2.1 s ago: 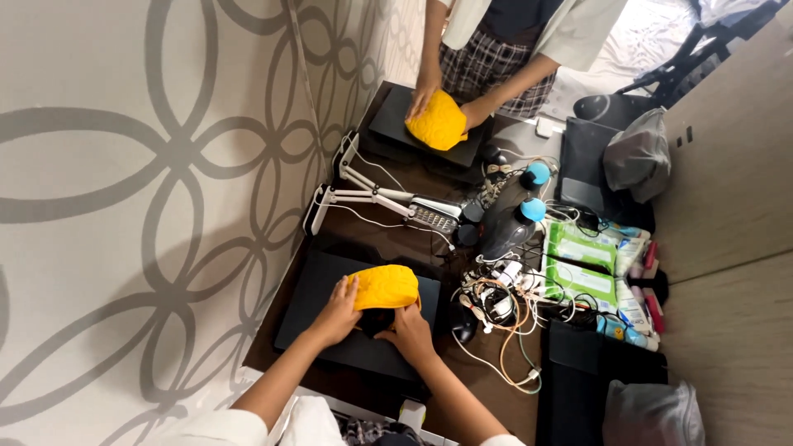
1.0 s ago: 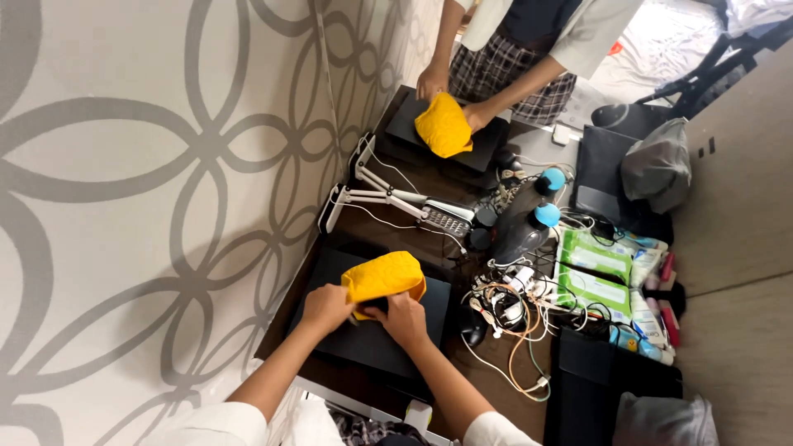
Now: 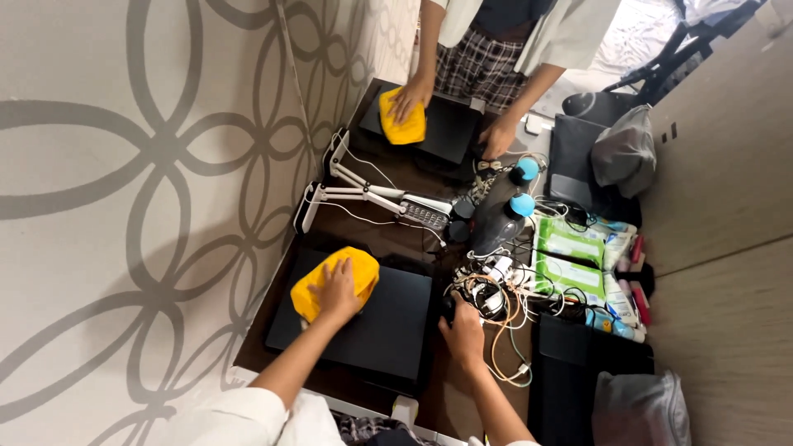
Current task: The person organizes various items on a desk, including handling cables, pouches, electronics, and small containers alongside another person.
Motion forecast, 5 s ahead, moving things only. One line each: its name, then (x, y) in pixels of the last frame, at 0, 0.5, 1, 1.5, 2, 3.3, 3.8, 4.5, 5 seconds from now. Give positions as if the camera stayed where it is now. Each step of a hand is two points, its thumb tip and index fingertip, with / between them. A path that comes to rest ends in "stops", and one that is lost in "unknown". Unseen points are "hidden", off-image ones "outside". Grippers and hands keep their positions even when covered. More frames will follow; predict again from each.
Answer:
yellow quilted pouch: (332, 282) (343, 288) (337, 290) (345, 287) (345, 295) (349, 293) (332, 300) stops
black wireless mouse: (455, 323) (455, 323) (455, 323) (455, 323) (455, 323) (464, 310) (481, 298) (442, 302) (454, 290)
black power adapter: (451, 305) (352, 296) (343, 293) hidden hidden hidden hidden hidden hidden
coiled white earphones: hidden hidden hidden hidden (484, 310) (454, 376) stops
left hand: (355, 296)/(347, 258) (334, 288)/(350, 257) (328, 284)/(344, 257) (345, 297)/(359, 265) (350, 272)/(360, 258) (354, 278)/(361, 260) (386, 272)/(386, 250) (421, 306)/(412, 264) (459, 328)/(425, 250)
right hand: (440, 320)/(454, 295) (348, 304)/(358, 284) (339, 297)/(342, 279) (440, 309)/(432, 298) (488, 301)/(489, 303) (452, 318)/(476, 321) (495, 299)/(467, 272) (476, 302)/(420, 274) (488, 288)/(436, 268)

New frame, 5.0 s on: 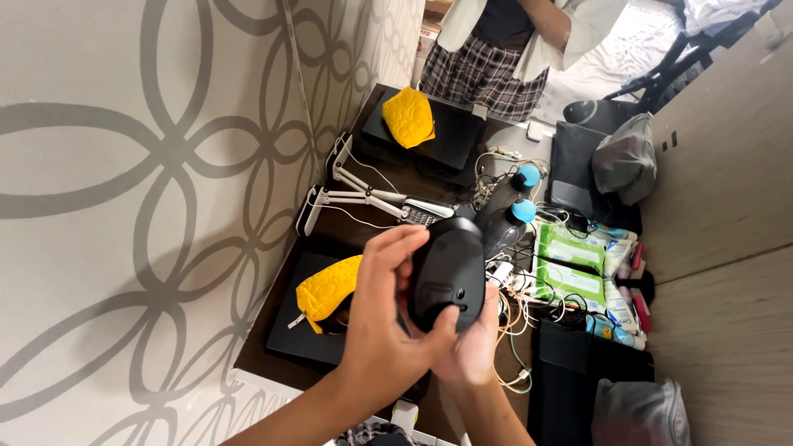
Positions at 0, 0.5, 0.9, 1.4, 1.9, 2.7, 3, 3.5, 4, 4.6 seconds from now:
yellow quilted pouch: (328, 291) (328, 291) (328, 291) (328, 291) (347, 286) (327, 280) (329, 278) (335, 276) (355, 259) (379, 246)
black wireless mouse: (447, 275) (454, 237) (453, 228) (411, 249) (366, 285) hidden hidden hidden hidden hidden
left hand: (453, 312)/(419, 235) (453, 279)/(430, 183) (452, 271)/(429, 176) (384, 240)/(371, 203) (347, 267)/(348, 266) (358, 280)/(357, 276) (359, 299)/(359, 286) (329, 312)/(333, 303) (322, 287)/(330, 261) (355, 262)/(344, 239)
right hand: (482, 278)/(432, 258) (493, 244)/(449, 229) (485, 236)/(444, 227) (442, 238)/(409, 232) (372, 289)/(381, 267) (372, 288)/(367, 259) (365, 281)/(373, 270) (388, 305)/(383, 278) (380, 275)/(389, 279) (404, 256)/(412, 263)

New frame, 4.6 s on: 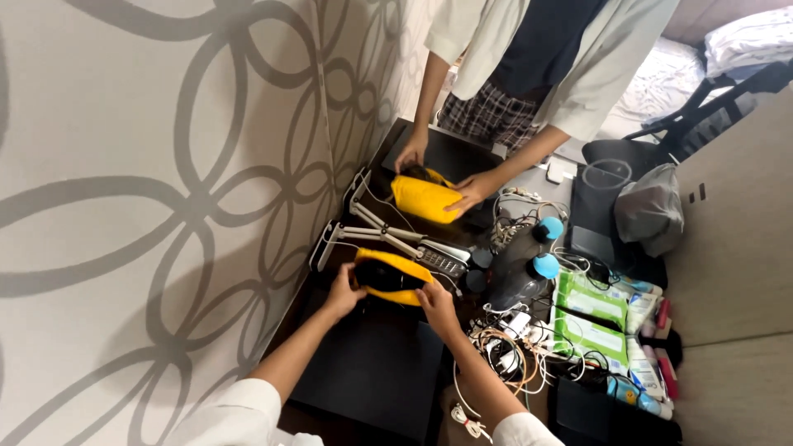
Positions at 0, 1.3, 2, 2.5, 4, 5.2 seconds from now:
yellow quilted pouch: (393, 276) (404, 263) stops
white folding desk lamp: (385, 238) (385, 238) (379, 237) (382, 222) (480, 126) (414, 267)
white lamp USB cable: (349, 244) (349, 244) (349, 244) (349, 244) (367, 215) (365, 346)
left hand: (366, 290)/(356, 265) (368, 285)/(369, 279) (328, 230)/(329, 233) (334, 222)/(335, 226) (339, 123)/(315, 122) (344, 263)/(327, 269)
right hand: (418, 289)/(425, 297) (456, 344)/(461, 347) (410, 307)/(412, 304) (410, 242)/(409, 231) (518, 161)/(529, 143) (430, 275)/(430, 269)

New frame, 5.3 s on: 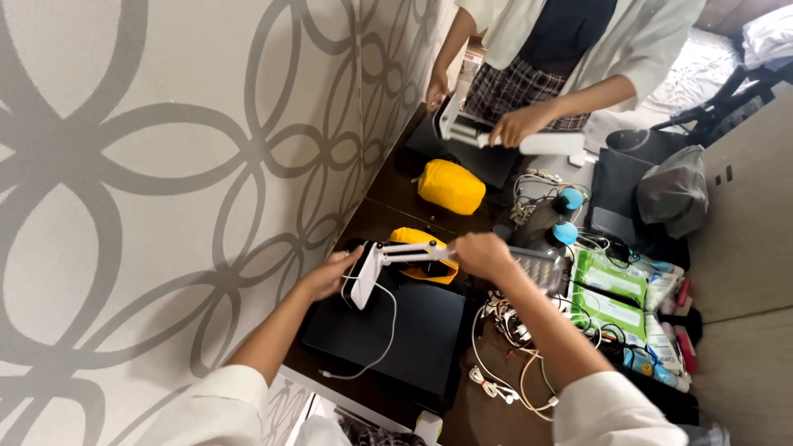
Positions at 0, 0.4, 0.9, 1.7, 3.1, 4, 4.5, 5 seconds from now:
white folding desk lamp: (432, 250) (450, 209) (464, 189) (425, 274) (462, 260) (427, 278) (418, 272) (455, 285)
white lamp USB cable: (392, 332) (381, 358) (363, 350) (365, 348) (382, 379) (363, 377) (372, 376) (380, 369)
left hand: (366, 255)/(363, 266) (361, 258)/(391, 255) (375, 251)/(415, 248) (366, 246)/(413, 237) (399, 268)/(472, 260) (376, 268)/(440, 270) (374, 264)/(434, 260) (443, 292)/(449, 283)
right hand: (454, 258)/(452, 250) (485, 212)/(493, 214) (617, 137)/(697, 79) (463, 363)/(478, 333) (504, 233)/(538, 211) (474, 325)/(460, 264) (416, 330)/(420, 284) (504, 265)/(461, 248)

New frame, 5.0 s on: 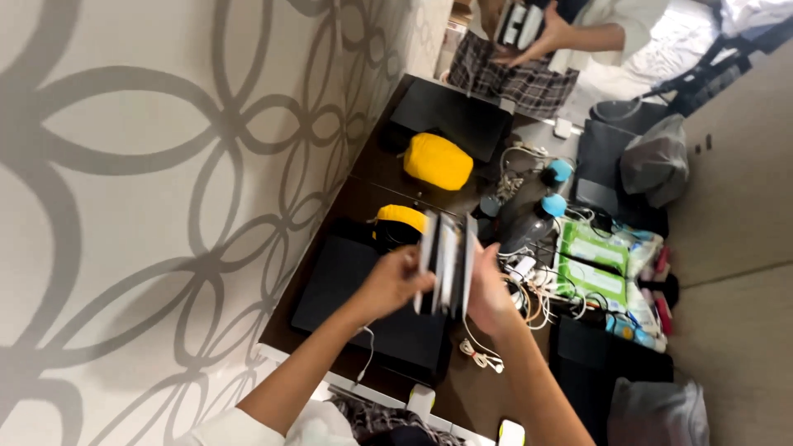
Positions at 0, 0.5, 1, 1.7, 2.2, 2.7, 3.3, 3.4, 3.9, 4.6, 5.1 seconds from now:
yellow quilted pouch: (399, 224) (399, 224) (399, 224) (402, 199) (515, 321) (525, 334) stops
white folding desk lamp: (446, 264) (485, 401) (477, 381) (483, 374) stops
white lamp USB cable: (370, 351) (383, 361) (337, 348) (331, 349) hidden hidden hidden hidden hidden hidden hidden
black laptop: (368, 307) (368, 307) (368, 307) (368, 307) (368, 307) (368, 307) (368, 307) (368, 307) (380, 296) (380, 255) (384, 247)
black laptop cooling pad: hidden (394, 238) (394, 238) (394, 238) (394, 238) (394, 238) (394, 238) (394, 238) (401, 241) (401, 205) (405, 198)
black wired earphones: hidden (431, 202) (431, 202) (431, 202) (431, 202) (431, 202) (561, 277) (572, 284) hidden hidden hidden
left hand: (433, 271)/(438, 263) (420, 314)/(414, 326) (352, 312)/(353, 322) (343, 344)/(349, 351) (320, 301)/(325, 308) (302, 310)/(297, 319) (294, 314)/(294, 323) (297, 311)/(293, 319) (315, 344)/(297, 305) (324, 295)/(307, 282) (333, 282)/(314, 271)
right hand: (495, 242)/(450, 228) (473, 390)/(491, 363) (463, 353)/(492, 335) (418, 233)/(430, 209) (532, 324)/(530, 318) (484, 268)/(480, 257) (576, 280)/(573, 286) (589, 293)/(604, 295) (412, 369)/(457, 328) (404, 317)/(444, 272) (408, 311)/(444, 265)

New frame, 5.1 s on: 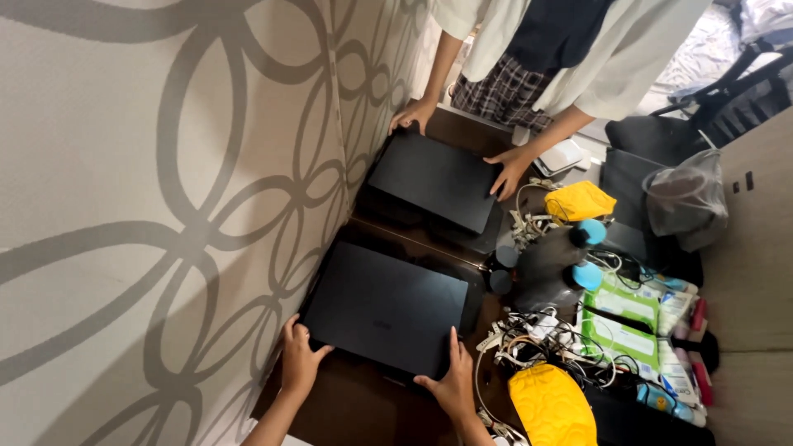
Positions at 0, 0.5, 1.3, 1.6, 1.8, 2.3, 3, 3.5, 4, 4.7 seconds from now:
yellow quilted pouch: (551, 406) (551, 406) (551, 406) (551, 406) (551, 406) (551, 406) (550, 412) (546, 413) (579, 436) (431, 263)
black laptop: (387, 310) (385, 299) (388, 278) (388, 280) (385, 285) (380, 310) (377, 316) stops
black laptop cooling pad: (410, 254) (410, 247) (425, 262) (425, 262) (425, 262) (425, 262) (425, 262) (425, 262) (425, 262) hidden
left hand: (329, 345)/(308, 333) (331, 333)/(306, 314) (332, 306)/(314, 293) (332, 310)/(313, 296) (332, 316)/(319, 296) (322, 335)/(308, 328) (315, 336)/(306, 336) (319, 342)/(310, 349) (329, 350)/(323, 354) (336, 347)/(336, 349)
right hand: (415, 381)/(456, 327) (416, 369)/(451, 317) (411, 341)/(437, 322) (408, 342)/(435, 323) (416, 323)/(446, 318) (429, 346)/(451, 346) (560, 428)/(590, 425) (554, 435)/(558, 422) outside/(598, 430) (455, 275)/(471, 265)

